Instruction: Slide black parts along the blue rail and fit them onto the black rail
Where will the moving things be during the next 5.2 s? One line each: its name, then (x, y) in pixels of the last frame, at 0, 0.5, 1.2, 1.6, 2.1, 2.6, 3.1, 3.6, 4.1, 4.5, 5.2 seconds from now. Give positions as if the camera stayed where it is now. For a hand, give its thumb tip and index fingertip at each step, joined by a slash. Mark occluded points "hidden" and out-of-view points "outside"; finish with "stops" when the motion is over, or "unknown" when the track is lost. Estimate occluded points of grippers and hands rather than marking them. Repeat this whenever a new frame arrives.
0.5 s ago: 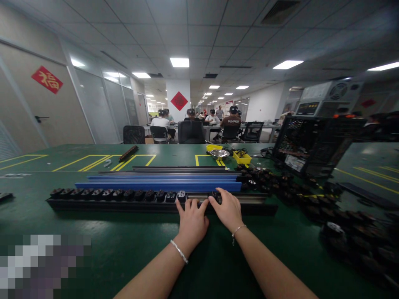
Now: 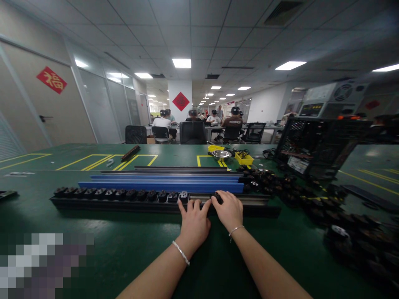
small black plastic part: (219, 198) (220, 197) (221, 197) (222, 197) (223, 198) (225, 198) (226, 198) (228, 198) stops
right hand: (214, 197)/(216, 192) (217, 197)/(217, 193) (219, 197)/(220, 192) (219, 197)/(221, 192) (220, 197)/(221, 193) (222, 197)/(223, 193) (223, 197)/(224, 192) (225, 198)/(226, 193) stops

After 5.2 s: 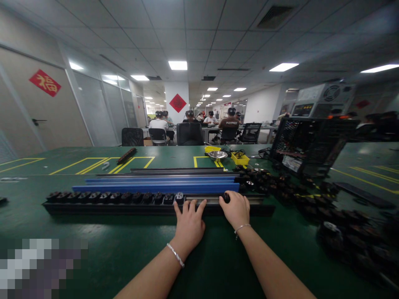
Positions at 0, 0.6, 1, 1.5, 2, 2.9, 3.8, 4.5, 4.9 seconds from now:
small black plastic part: (226, 198) (227, 198) (227, 197) (229, 197) (230, 197) (232, 198) (235, 197) stops
right hand: (222, 197)/(224, 195) (223, 197)/(225, 196) (224, 197)/(225, 195) (225, 197)/(227, 196) (226, 197)/(228, 195) (229, 198)/(230, 196) (231, 197)/(231, 196) (232, 198)/(234, 194) (233, 198)/(235, 193)

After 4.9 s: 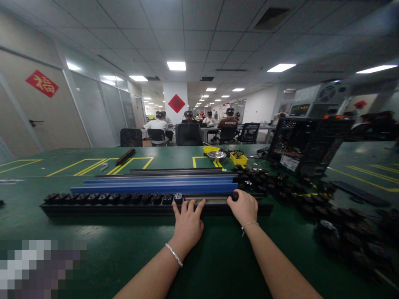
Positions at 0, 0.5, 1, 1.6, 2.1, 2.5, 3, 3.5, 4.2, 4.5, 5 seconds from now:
small black plastic part: (234, 196) (236, 196) (238, 195) (240, 196) (241, 196) (241, 196) (243, 196) (244, 196) (247, 197) stops
right hand: (232, 197)/(233, 193) (233, 197)/(234, 192) (234, 197)/(239, 190) (237, 197)/(239, 191) (237, 197)/(242, 192) (238, 197)/(241, 192) (239, 197)/(241, 192) (241, 197)/(243, 192) (242, 198)/(245, 194) stops

